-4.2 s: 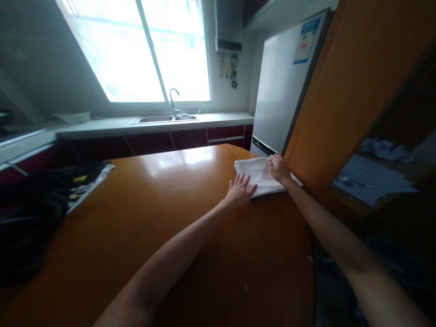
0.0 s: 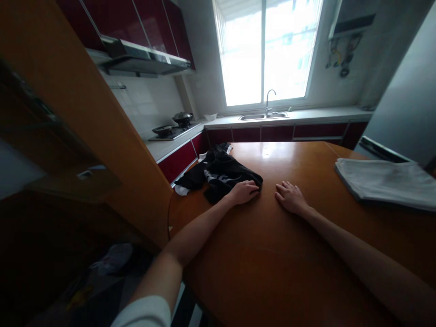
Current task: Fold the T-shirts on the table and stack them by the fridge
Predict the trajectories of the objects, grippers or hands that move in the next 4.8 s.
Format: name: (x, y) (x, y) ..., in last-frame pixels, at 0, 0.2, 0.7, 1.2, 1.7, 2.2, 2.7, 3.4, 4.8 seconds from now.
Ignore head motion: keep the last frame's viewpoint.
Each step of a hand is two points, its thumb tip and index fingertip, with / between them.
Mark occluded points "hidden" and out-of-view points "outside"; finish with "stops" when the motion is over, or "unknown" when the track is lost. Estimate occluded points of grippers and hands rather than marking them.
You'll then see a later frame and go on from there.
black Nike T-shirt: (227, 174) (227, 175) (231, 175) (248, 178) (263, 194) (266, 191) (265, 181) stops
left hand: (259, 191)/(259, 190) (253, 179)/(251, 182) (247, 184)/(246, 178) (259, 197)/(262, 190) (264, 198)/(263, 201) (262, 223)/(268, 199) (235, 172)/(237, 167) (257, 188)/(257, 177) (232, 174)/(237, 169)
right hand: (276, 193)/(276, 186) (275, 193)/(277, 185) (277, 190)/(279, 178) (287, 181)/(287, 171) (279, 187)/(276, 183) (286, 185)/(290, 183) (274, 191)/(277, 193) (288, 185)/(291, 180) (268, 214)/(259, 211)

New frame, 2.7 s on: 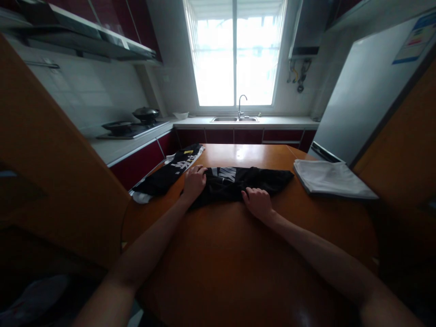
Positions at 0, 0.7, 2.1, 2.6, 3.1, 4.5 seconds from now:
black Nike T-shirt: (235, 183) (238, 183) (237, 182) (237, 184) (233, 192) (232, 215)
left hand: (206, 176)/(208, 170) (229, 191)/(228, 179) (203, 178)/(209, 172) (235, 200)/(244, 191) (205, 211)/(206, 208) (168, 227)/(169, 213)
right hand: (243, 193)/(246, 194) (256, 186)/(259, 181) (238, 216)/(229, 214) (235, 212)/(236, 215) (263, 203)/(261, 202) (293, 187)/(289, 180)

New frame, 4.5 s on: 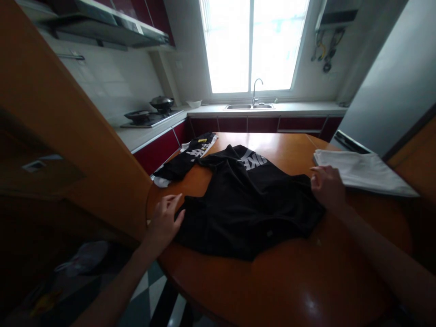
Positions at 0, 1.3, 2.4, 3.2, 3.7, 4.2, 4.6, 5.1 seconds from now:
black Nike T-shirt: (245, 202) (250, 214) (249, 201) (254, 191) (255, 184) (257, 178) stops
left hand: (185, 209)/(186, 195) (223, 168)/(222, 164) (230, 153)/(230, 149) (240, 148)/(237, 143) (248, 150)/(247, 144) (249, 195)/(254, 185) (256, 213)/(260, 194) (256, 223)/(259, 194)
right hand: (312, 177)/(307, 170) (277, 154)/(277, 154) (282, 142)/(283, 141) (272, 148)/(276, 144) (266, 150)/(269, 146) (259, 195)/(255, 183) (258, 199)/(257, 187) (255, 201)/(255, 187)

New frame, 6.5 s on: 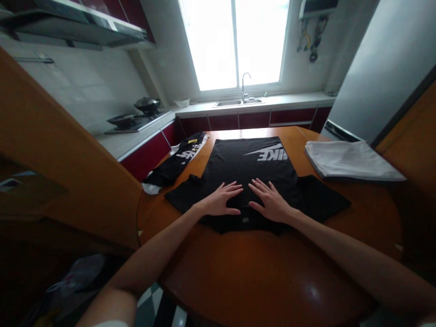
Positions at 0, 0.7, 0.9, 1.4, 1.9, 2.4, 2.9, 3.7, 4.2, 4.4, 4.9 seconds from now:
left hand: (241, 216)/(247, 189) (237, 222)/(245, 190) (236, 224)/(244, 191) (235, 227)/(244, 191) unknown
right hand: (249, 205)/(247, 186) (247, 214)/(243, 193) (247, 217)/(244, 194) (250, 224)/(245, 195) (249, 219)/(244, 195) (249, 219)/(244, 195) (250, 218)/(245, 196) (226, 273)/(211, 239) (226, 264)/(211, 239) (225, 250)/(213, 233) (227, 241)/(218, 227)

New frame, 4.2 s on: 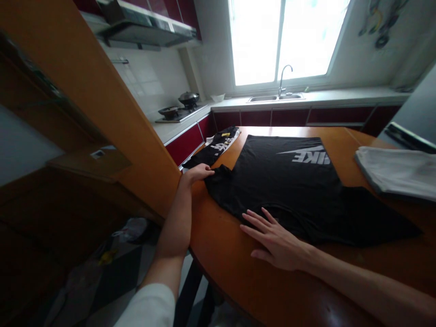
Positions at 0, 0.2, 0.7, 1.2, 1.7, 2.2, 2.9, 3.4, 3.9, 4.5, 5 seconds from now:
left hand: (216, 174)/(211, 176) (223, 167)/(219, 171) (243, 168)/(244, 169) (251, 183)/(255, 176) (254, 187)/(253, 174) (253, 182)/(251, 170) (256, 188)/(254, 174) (248, 179)/(246, 171) (256, 186)/(251, 172) (230, 168)/(236, 167) (228, 169)/(233, 170)
right hand: (253, 255)/(240, 228) (253, 241)/(243, 222) (255, 233)/(247, 218) stops

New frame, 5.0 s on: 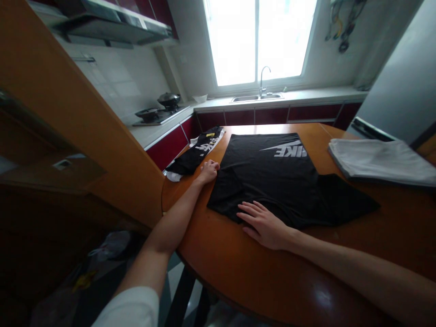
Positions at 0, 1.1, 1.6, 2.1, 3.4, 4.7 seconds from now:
left hand: (214, 170)/(220, 170) (242, 179)/(245, 170) (247, 181)/(250, 172) (246, 178)/(248, 172) unknown
right hand: (244, 229)/(236, 216) (256, 207)/(252, 195) (346, 185)/(350, 187) (355, 197)/(358, 194) (307, 177)/(300, 172) (293, 177)/(293, 168)

